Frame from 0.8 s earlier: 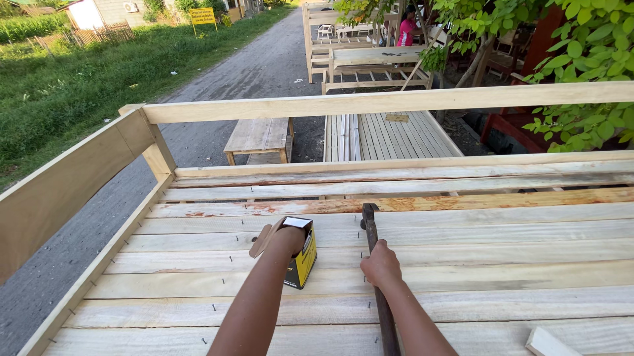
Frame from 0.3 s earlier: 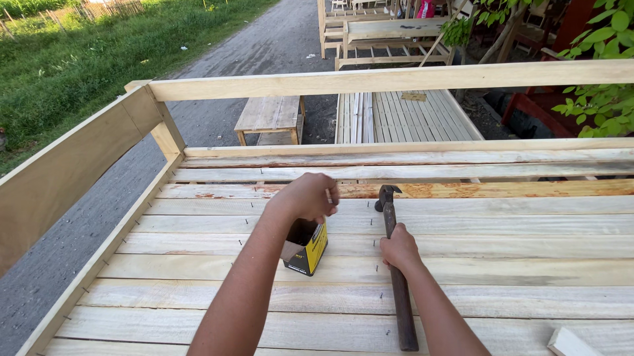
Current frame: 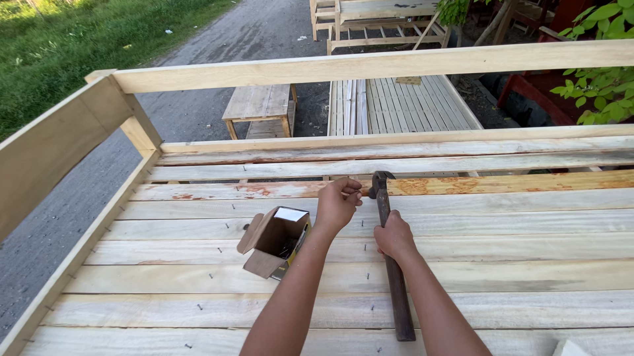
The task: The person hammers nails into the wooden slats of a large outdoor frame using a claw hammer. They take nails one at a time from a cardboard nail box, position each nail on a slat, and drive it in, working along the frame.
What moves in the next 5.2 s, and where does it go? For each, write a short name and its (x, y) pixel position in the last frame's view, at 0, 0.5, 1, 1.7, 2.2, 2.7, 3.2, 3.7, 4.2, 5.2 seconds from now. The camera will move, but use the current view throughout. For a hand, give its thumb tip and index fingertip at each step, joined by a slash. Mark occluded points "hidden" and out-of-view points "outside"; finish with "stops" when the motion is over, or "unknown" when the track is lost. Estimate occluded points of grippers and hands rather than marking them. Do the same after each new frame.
claw hammer: (390, 245) (392, 242) (395, 244) (389, 234) (393, 221) (386, 227) (387, 239) (383, 257) stops
left hand: (359, 193)/(361, 188) (351, 190)/(351, 184) (351, 189)/(352, 185) (353, 192)/(346, 178) (344, 193)/(338, 173) (333, 193)/(330, 177) (349, 201)/(349, 186) (283, 230)/(285, 219) (306, 207)/(299, 206) (286, 226)/(288, 226)
right hand: (380, 229)/(388, 225) (376, 227)/(385, 227) (379, 228)/(387, 229) (378, 207)/(376, 219) (383, 196)/(381, 208) (372, 203)/(371, 215) (378, 215)/(380, 229) (370, 228)/(379, 234) stops

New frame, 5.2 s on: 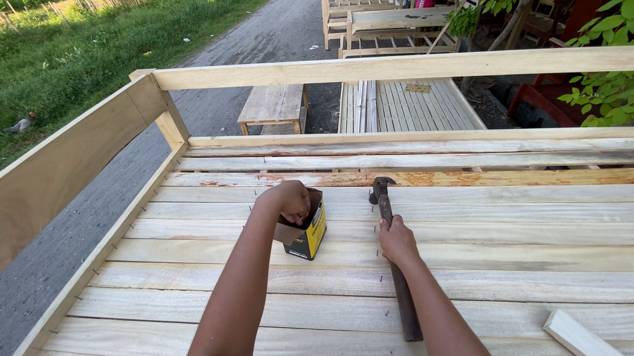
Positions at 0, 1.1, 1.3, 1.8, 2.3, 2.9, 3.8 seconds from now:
claw hammer: (394, 247) (404, 220) (403, 223) (399, 214) (387, 205) stops
small steel nail: (299, 218) (361, 164) (362, 164) (364, 170) (363, 168) (364, 170) hidden
left hand: (305, 214)/(307, 214) (359, 167)/(358, 164) (359, 167)/(359, 164) (361, 169)/(353, 153) (363, 170)/(353, 156) (363, 171)/(354, 156) (344, 169)/(338, 153)
right hand: (382, 219)/(389, 229) (396, 192)/(396, 202) (396, 196)/(396, 206) (383, 192)/(386, 196) (374, 178)/(377, 184) stops

